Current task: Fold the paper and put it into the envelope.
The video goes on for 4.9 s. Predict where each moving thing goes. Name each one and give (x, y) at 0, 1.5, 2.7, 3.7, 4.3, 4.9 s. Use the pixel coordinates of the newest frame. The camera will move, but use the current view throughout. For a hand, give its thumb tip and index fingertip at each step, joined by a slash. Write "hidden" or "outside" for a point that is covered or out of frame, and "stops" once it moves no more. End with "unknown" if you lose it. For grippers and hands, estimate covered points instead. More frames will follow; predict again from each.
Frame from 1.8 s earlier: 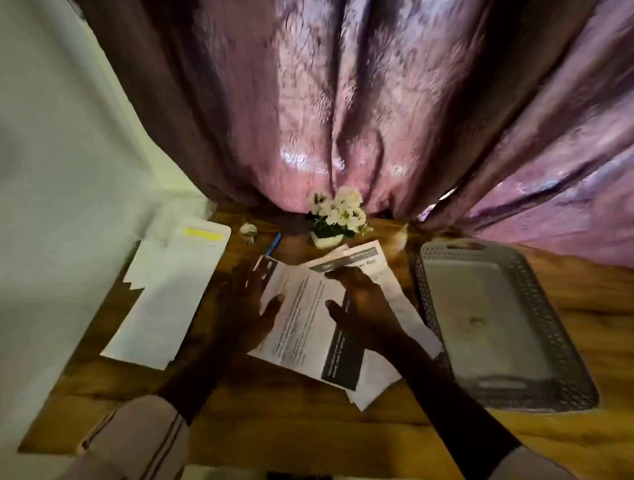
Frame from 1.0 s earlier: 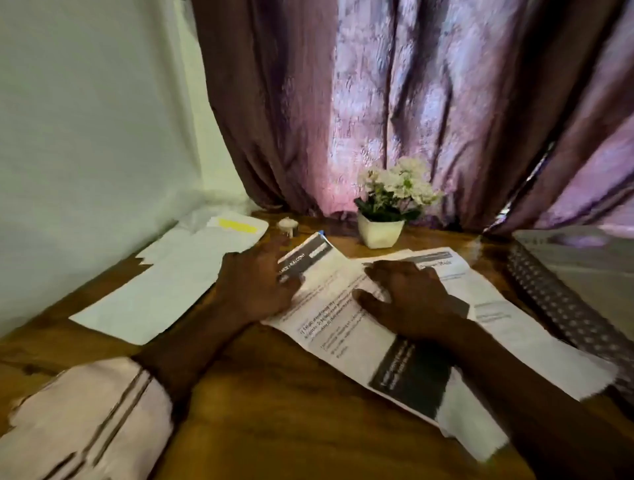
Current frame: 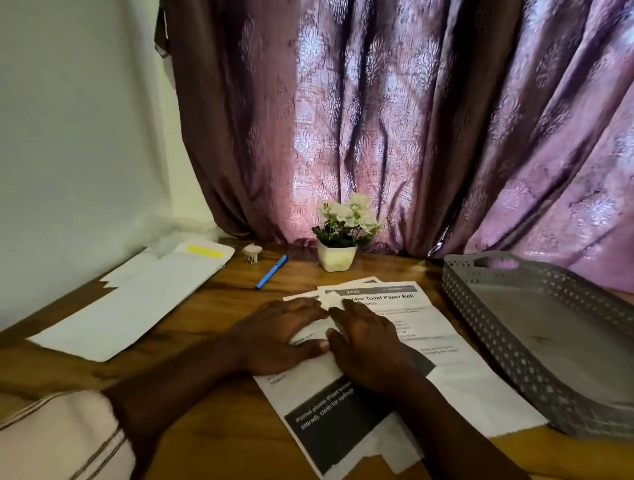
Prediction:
printed sheet with wide black band: (327, 381) (304, 409) (301, 403) (298, 365) (306, 398) (263, 395)
white envelope with yellow strip: (144, 297) (144, 297) (144, 297) (144, 297) (144, 297) (130, 300)
left hand: (330, 340)/(332, 305) (315, 335)/(269, 332) (323, 340)/(331, 314) (281, 306)/(290, 292) (314, 310)/(302, 317) (218, 294)/(186, 273)
right hand: (328, 327)/(329, 301) (319, 329)/(323, 306) (333, 316)/(342, 286) (339, 296)/(341, 292) (328, 307)/(333, 315) (287, 338)/(293, 322)

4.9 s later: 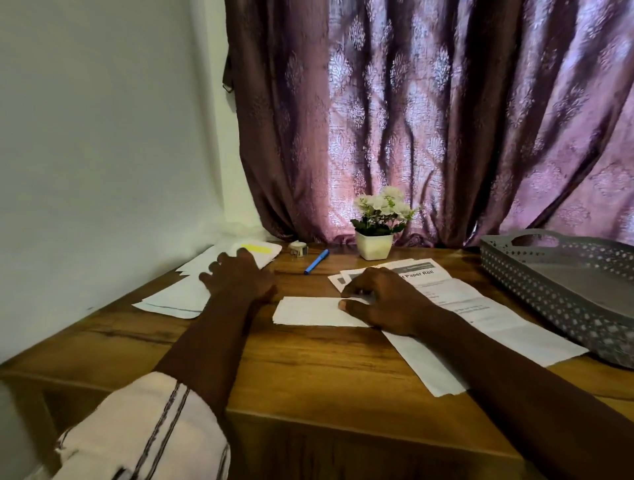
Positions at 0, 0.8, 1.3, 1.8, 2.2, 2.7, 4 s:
white envelope with yellow strip: (203, 282) (369, 280) (404, 232) (403, 290) (396, 287) (403, 289) (425, 280)
left hand: (274, 275)/(245, 260) (340, 257)/(338, 252) (355, 244)/(353, 232) (362, 285)/(361, 260) (340, 270)/(333, 249) (346, 235)/(366, 247) (339, 273)/(338, 280)
right hand: (338, 303)/(342, 294) (451, 209)/(388, 240) (428, 241)/(436, 231) (352, 281)/(358, 255) (349, 312)/(359, 243) (341, 310)/(356, 239) (384, 284)/(394, 236)

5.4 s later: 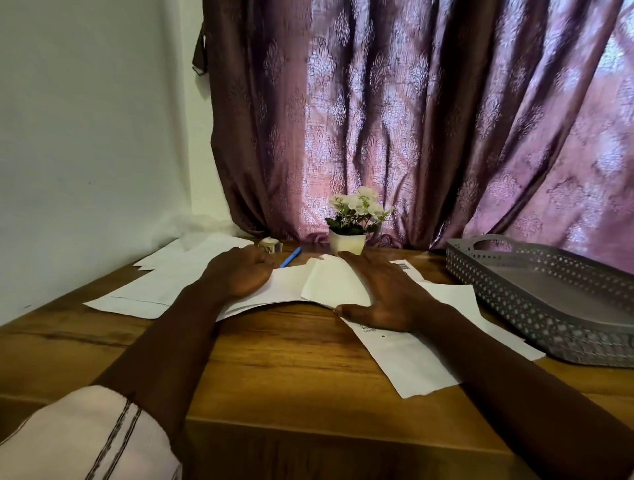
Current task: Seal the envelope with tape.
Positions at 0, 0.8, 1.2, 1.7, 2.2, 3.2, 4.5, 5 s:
printed sheet with wide black band: (279, 287) (271, 290) (289, 301) hidden hidden hidden hidden hidden
white envelope with yellow strip: (381, 294) (376, 300) (380, 301) (371, 304) (358, 310) (370, 306) (342, 295) (329, 292)
left hand: (267, 261)/(271, 260) (256, 264)/(234, 267) (306, 269)/(301, 247) (307, 282)/(314, 258) (288, 271)/(283, 271) (304, 299)/(312, 272) (326, 293)/(323, 276) (296, 273)/(295, 273)
right hand: (337, 307)/(341, 249) (323, 310)/(327, 245) (321, 314)/(325, 244) (312, 317)/(318, 244) (318, 293)/(308, 283) (326, 293)/(345, 278) (353, 287)/(387, 278) (324, 293)/(333, 280)

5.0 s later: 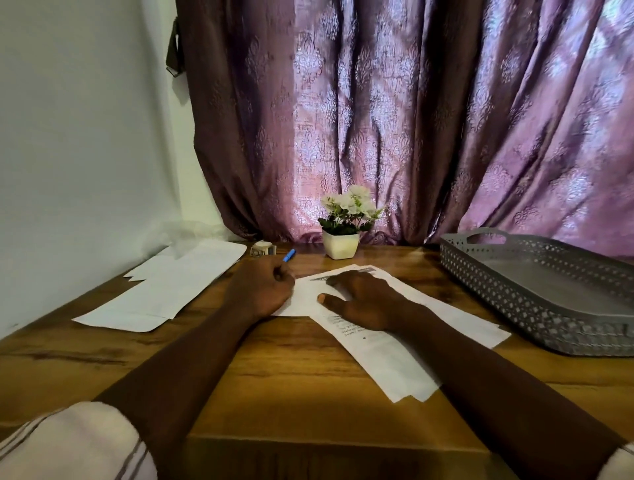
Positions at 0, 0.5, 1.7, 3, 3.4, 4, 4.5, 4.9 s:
small roll of clear tape: (263, 249) (266, 250) (319, 274) (331, 280) (279, 255) (267, 252) stops
left hand: (290, 276)/(289, 277) (277, 252)/(261, 245) (325, 285)/(322, 278) (338, 293)/(322, 291) (294, 261)/(277, 227) (276, 252)/(260, 226) (333, 245)/(331, 260) (329, 262)/(331, 263)
right hand: (318, 296)/(328, 281) (316, 291)/(322, 275) (329, 268)/(328, 256) (354, 251)/(352, 259) (344, 263)/(346, 272) (339, 271)/(337, 276) (347, 258)/(346, 263) (344, 260)/(341, 257)

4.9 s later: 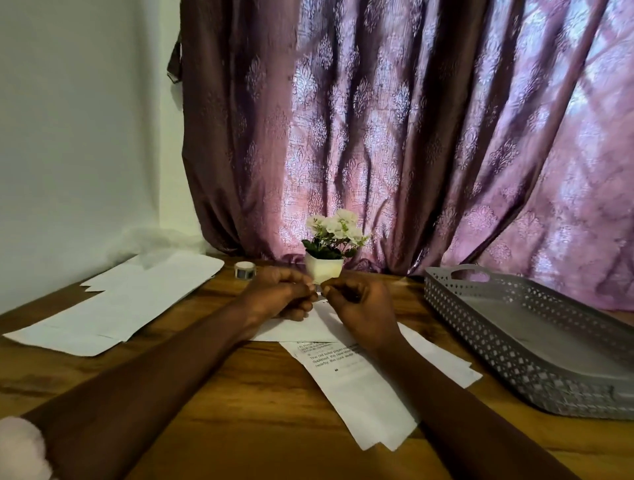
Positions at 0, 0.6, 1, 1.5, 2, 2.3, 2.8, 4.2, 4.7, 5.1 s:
left hand: (310, 288)/(313, 289) (317, 298)/(317, 288) (323, 321)/(328, 313) (325, 321)/(327, 316) (325, 322)/(327, 318) (325, 322)/(328, 317) (327, 327)/(328, 323) (331, 327)/(326, 318) (331, 326)/(330, 316) (331, 326)/(332, 315)
right hand: (327, 288)/(324, 285) (333, 294)/(332, 294) (366, 311)/(364, 303) (362, 311)/(359, 311) (360, 312)/(361, 310) (362, 313)/(362, 311) (363, 317)/(352, 312) (372, 328)/(375, 322) (358, 305)/(387, 327) (354, 303)/(388, 315)

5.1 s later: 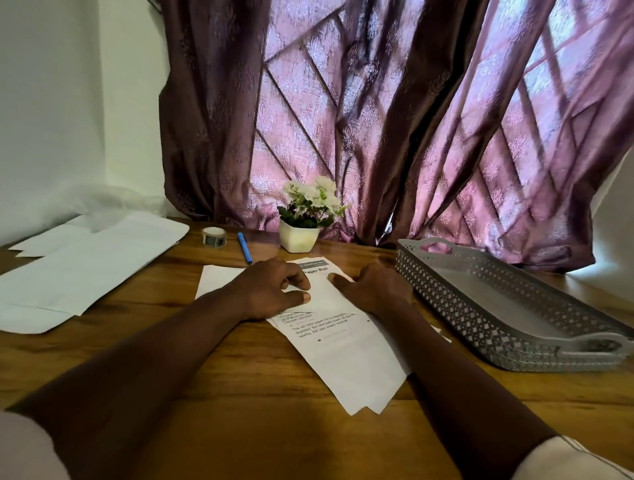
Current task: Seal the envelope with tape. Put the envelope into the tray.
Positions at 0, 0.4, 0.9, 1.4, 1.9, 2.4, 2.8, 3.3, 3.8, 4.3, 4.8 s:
white envelope with yellow strip: (285, 291) (285, 293) (295, 283) (399, 238) (489, 277) (477, 300) stops
printed sheet titled Replace Toilet Paper Roll: (337, 327) (337, 327) (337, 327) (337, 327) (337, 327) (337, 327) (337, 322) (297, 331) (297, 327) (294, 339) (298, 341)
left hand: (310, 296)/(310, 284) (309, 296)/(309, 290) (312, 294)/(311, 284) (370, 358)/(362, 317) (369, 355)/(360, 321) (369, 343)/(355, 321) (292, 281)/(277, 264) (265, 273)/(244, 237) (256, 278)/(266, 268) (286, 293)/(269, 289) (296, 269)/(291, 270)
right hand: (332, 273)/(362, 284) (312, 277)/(326, 271) (335, 264)/(341, 260) (457, 235)/(468, 245) (531, 273)/(535, 275) (466, 238)/(476, 224) (312, 305)/(323, 285) (286, 313)/(291, 292) (316, 264)/(324, 274) (302, 291)/(311, 280) (304, 269)/(305, 269)

